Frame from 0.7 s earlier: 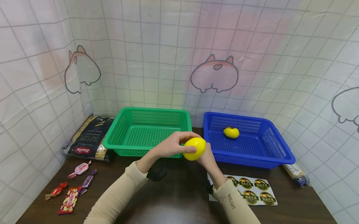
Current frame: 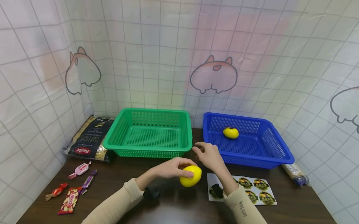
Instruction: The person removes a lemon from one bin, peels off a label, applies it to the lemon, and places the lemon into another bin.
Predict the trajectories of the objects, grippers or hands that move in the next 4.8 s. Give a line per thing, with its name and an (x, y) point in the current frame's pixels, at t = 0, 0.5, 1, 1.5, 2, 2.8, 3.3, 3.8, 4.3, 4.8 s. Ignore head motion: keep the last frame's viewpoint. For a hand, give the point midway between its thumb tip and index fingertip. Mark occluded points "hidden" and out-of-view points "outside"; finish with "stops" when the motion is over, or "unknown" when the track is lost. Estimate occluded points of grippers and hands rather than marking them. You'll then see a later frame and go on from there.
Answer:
yellow lemon: (190, 176) (187, 184) (186, 184) (185, 185) (185, 186) (186, 185) (187, 183) (187, 182) (187, 182) (187, 187)
round black and gold sticker: hidden (216, 192) (216, 192) (216, 193) (215, 192) (203, 174) (193, 181) (190, 181) stops
left hand: (196, 169) (193, 178) (191, 177) (189, 179) (189, 179) (189, 178) (189, 174) (188, 174) (188, 172) (188, 171)
right hand: (193, 144) (203, 166) (211, 182) (212, 186) (212, 185) (202, 169) (194, 173) (191, 173) stops

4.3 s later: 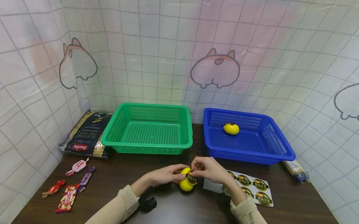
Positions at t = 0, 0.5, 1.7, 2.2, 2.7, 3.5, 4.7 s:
left hand: (188, 170) (188, 168) (188, 177) (188, 173) stops
right hand: (191, 170) (189, 170) (184, 173) (185, 170) (189, 171) stops

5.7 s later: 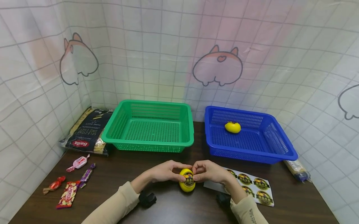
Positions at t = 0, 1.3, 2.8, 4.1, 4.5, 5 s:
yellow lemon: (187, 180) (193, 173) (224, 128) (229, 121) (227, 124) (225, 131)
round black and gold sticker: (189, 179) (194, 170) (225, 127) (229, 120) (226, 122) (224, 129)
left hand: (188, 170) (191, 164) (198, 148) (208, 139) stops
right hand: (192, 174) (192, 166) (219, 125) (223, 117) (223, 120) (220, 127)

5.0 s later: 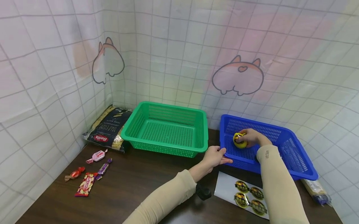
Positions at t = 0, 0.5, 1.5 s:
yellow lemon: (240, 141) (240, 142) (232, 144)
right hand: (235, 136) (235, 138) (222, 135)

